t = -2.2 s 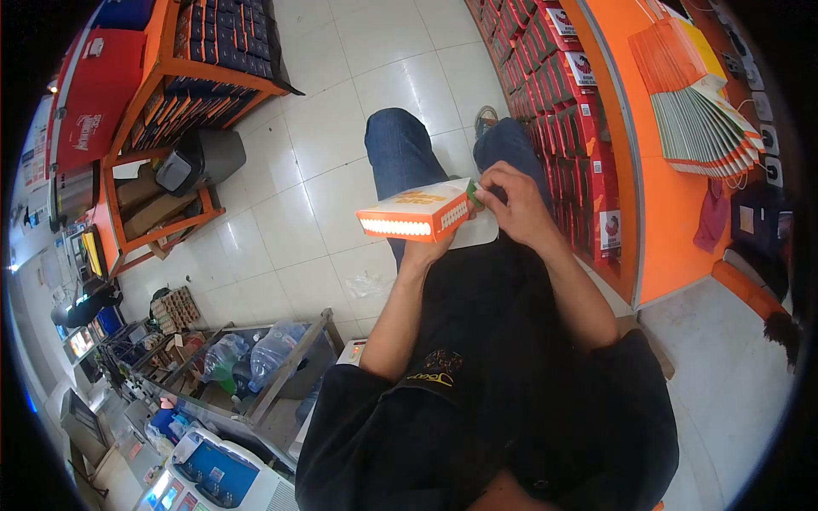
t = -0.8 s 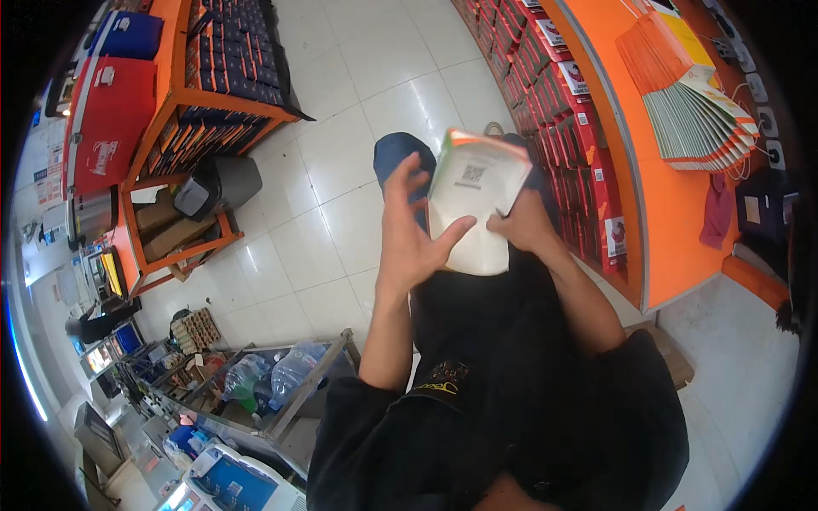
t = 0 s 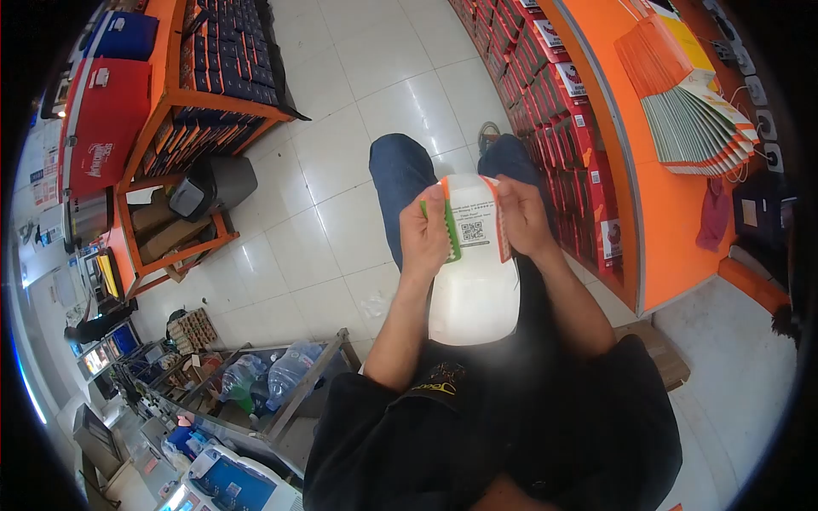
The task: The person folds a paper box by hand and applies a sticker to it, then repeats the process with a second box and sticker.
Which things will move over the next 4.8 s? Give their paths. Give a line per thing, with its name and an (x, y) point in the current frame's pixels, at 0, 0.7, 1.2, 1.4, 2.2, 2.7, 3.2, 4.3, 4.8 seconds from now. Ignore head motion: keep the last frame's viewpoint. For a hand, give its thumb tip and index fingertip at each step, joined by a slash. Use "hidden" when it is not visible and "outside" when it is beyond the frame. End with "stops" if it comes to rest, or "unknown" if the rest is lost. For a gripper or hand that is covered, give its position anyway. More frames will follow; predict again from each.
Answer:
folded orange, green and white paper box: (473, 255) (467, 239) (478, 199) (478, 210) (668, 5) (706, 82) (711, 68) stops
stack of flat box blanks: hidden hidden hidden hidden (686, 44) (686, 44) (686, 44) (712, 40) hidden
left hand: (434, 187)/(460, 196) (421, 177)/(439, 195) (443, 204)/(459, 208) (454, 206)/(468, 201) (690, 46)/(672, 35) (701, 95)/(685, 68) (654, 9)/outside outside (661, 12)/outside
right hand: (498, 182)/(490, 203) (476, 205)/(478, 213) (500, 186)/(486, 187) (506, 193)/(489, 203) (681, 223)/(693, 216) (666, 229)/(670, 232) (746, 152)/(740, 153) unknown

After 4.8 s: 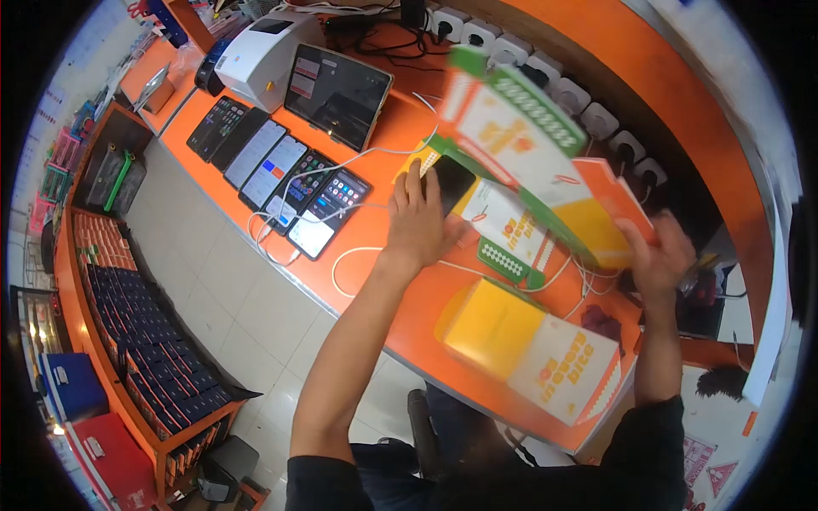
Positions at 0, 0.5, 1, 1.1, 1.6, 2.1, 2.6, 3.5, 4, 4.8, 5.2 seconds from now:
stack of flat box blanks: (543, 166) outside outside (468, 499) (547, 421) (548, 428) stops
bunch of creased box blanks: hidden hidden hidden hidden hidden hidden (496, 495) (424, 499) (431, 507) (428, 507) (414, 505)
black smartphone: (447, 183) (437, 184) (428, 186) stops
left hand: (457, 221)/(421, 171) outside outside outside (563, 452)/(552, 446) (562, 451)/(556, 447) outside/(487, 507) outside/(423, 506) outside outside outside
right hand: (620, 218)/(638, 215) outside outside (523, 510)/(543, 497) (578, 417)/(594, 405) (587, 428)/(598, 417) (555, 499)/(560, 487) (452, 501)/(443, 486) (469, 504)/(470, 494) outside/(458, 500) outside/(439, 499)

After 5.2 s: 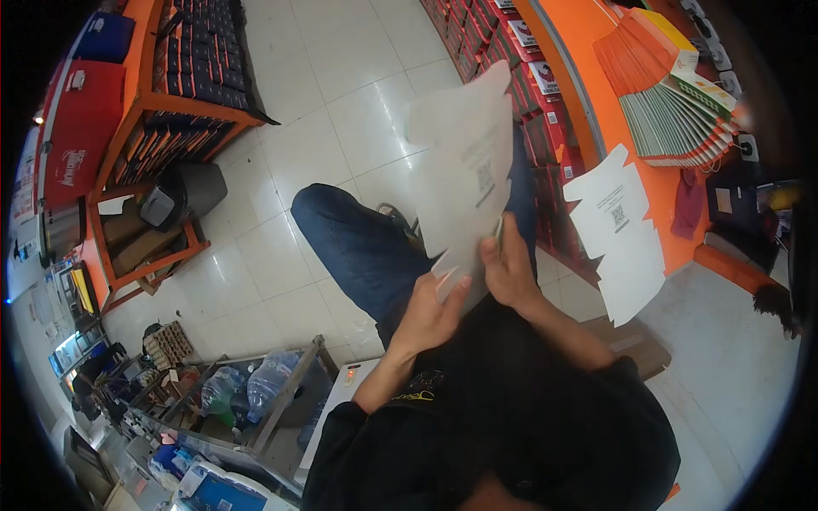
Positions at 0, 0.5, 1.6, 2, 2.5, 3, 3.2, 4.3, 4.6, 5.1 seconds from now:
bunch of creased box blanks: (463, 192) (447, 192) (440, 211) (456, 213) (427, 201) (429, 218) (426, 214) (360, 251) (382, 274) (388, 275)
left hand: (467, 279)/(468, 280) (449, 236)/(448, 244) (435, 266)/(445, 265) (451, 229)/(431, 230) (359, 236)/(369, 181) (388, 218)/(386, 194) (384, 217)/(390, 191) (444, 201)/(378, 184) (460, 232)/(409, 213) (461, 241)/(419, 218)
right hand: (485, 238)/(488, 218) (461, 265)/(472, 237) (485, 233)/(478, 210) (454, 309)/(491, 217) (471, 244)/(484, 184) (485, 191)/(466, 162) (488, 195)/(462, 170) (525, 157)/(489, 131) (461, 193)/(453, 171) (466, 206)/(468, 202)

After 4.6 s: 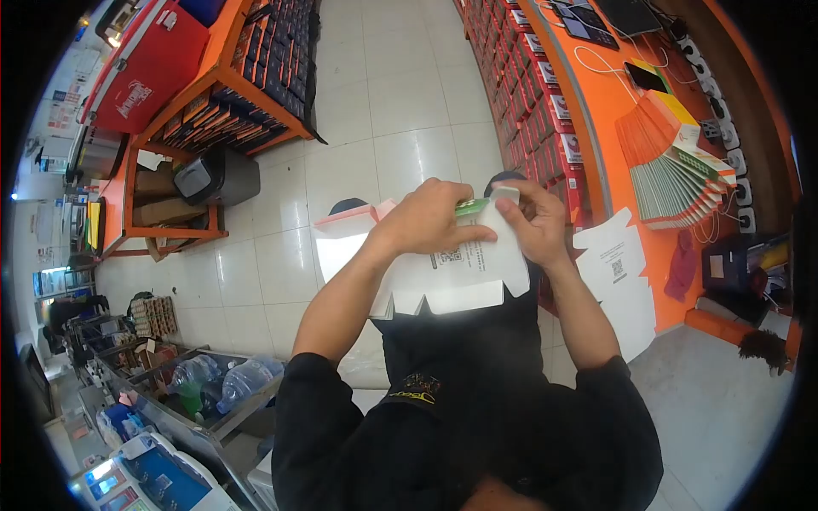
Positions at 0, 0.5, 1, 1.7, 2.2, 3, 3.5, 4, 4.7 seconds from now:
bunch of creased box blanks: (422, 262) (423, 269) (421, 256) (435, 279) (436, 299) (451, 263) (461, 264) (462, 258) (455, 263)
left hand: (492, 239)/(454, 218) (489, 251)/(457, 230) (467, 243)/(445, 212) (470, 239)/(461, 225) (461, 248)/(451, 227) (392, 273)/(402, 255) (401, 257)/(409, 255) (397, 257)/(405, 257) (417, 253)/(426, 257)
right hand: (498, 209)/(495, 191) (498, 223)/(500, 221) (517, 275)/(498, 256) (518, 259)/(503, 240) (481, 255)/(479, 248) (532, 223)/(528, 217) (533, 243)/(524, 230) (532, 239)/(530, 222) (436, 237)/(432, 223)

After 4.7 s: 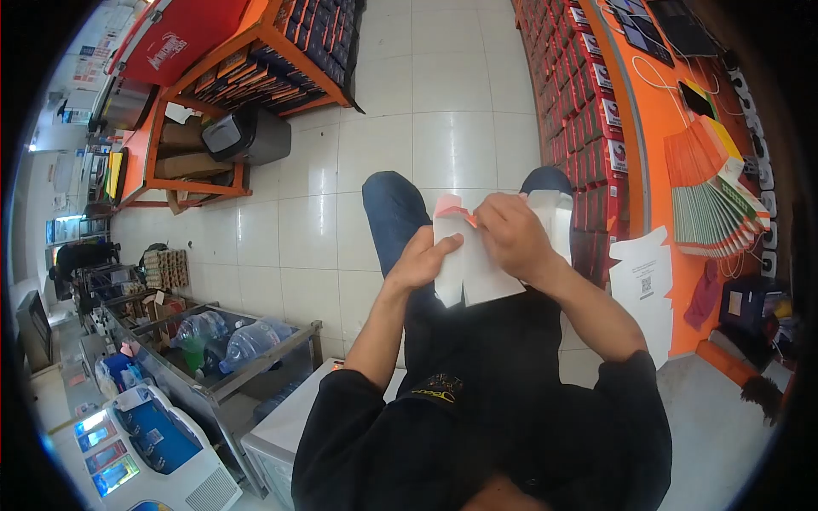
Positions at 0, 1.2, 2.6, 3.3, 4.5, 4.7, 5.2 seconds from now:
bunch of creased box blanks: (496, 253) (490, 210) (492, 218) (487, 237) (489, 241) (560, 259) (641, 297)
left hand: (458, 237)/(465, 243) (448, 208)/(457, 211) (451, 214)/(446, 194) (442, 229)/(445, 217) (502, 226)/(503, 211) (576, 223)/(571, 190) (669, 369)/(679, 343)
right hand: (481, 224)/(480, 208) (469, 268)/(461, 253) (556, 212)/(564, 196) (580, 227)/(533, 208) (544, 290)/(534, 214) (608, 283)/(594, 214) (681, 355)/(675, 305)

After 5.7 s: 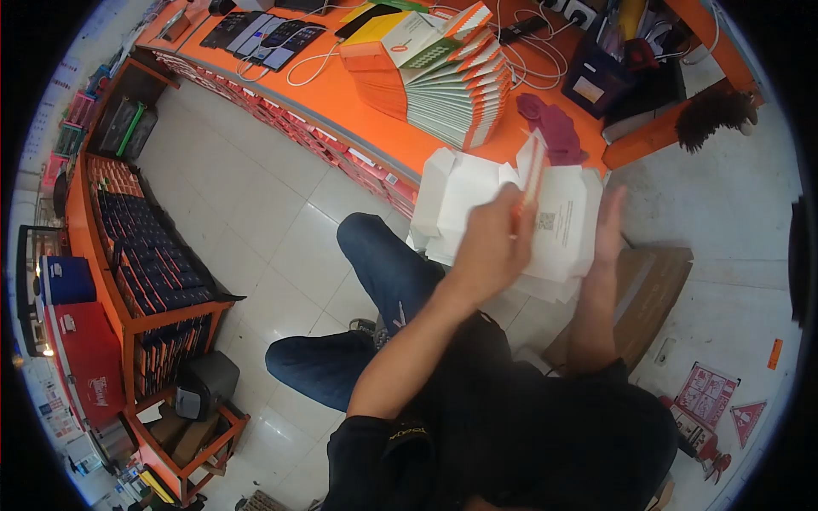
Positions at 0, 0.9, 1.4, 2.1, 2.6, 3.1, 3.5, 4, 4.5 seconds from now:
partly folded orange, green and white paper box: (518, 198) (174, 339) (234, 366) (243, 371) (248, 372) (253, 374) (252, 372) (297, 340) (319, 306)
left hand: (534, 212)/(523, 218) (241, 353)/(224, 351) (252, 360)/(243, 357) (267, 357)/(254, 351) (274, 358)/(259, 352) (278, 358)/(265, 354) (280, 356)/(265, 347) (286, 346)/(282, 328) (393, 341)/(387, 341)
right hand: (607, 190)/(579, 170) (247, 366)/(223, 349) (259, 343)/(245, 338) (266, 353)/(256, 348) (269, 354)/(264, 350) (278, 363)/(270, 358) (277, 355)/(269, 354) (346, 315)/(355, 316) (382, 322)/(379, 313)

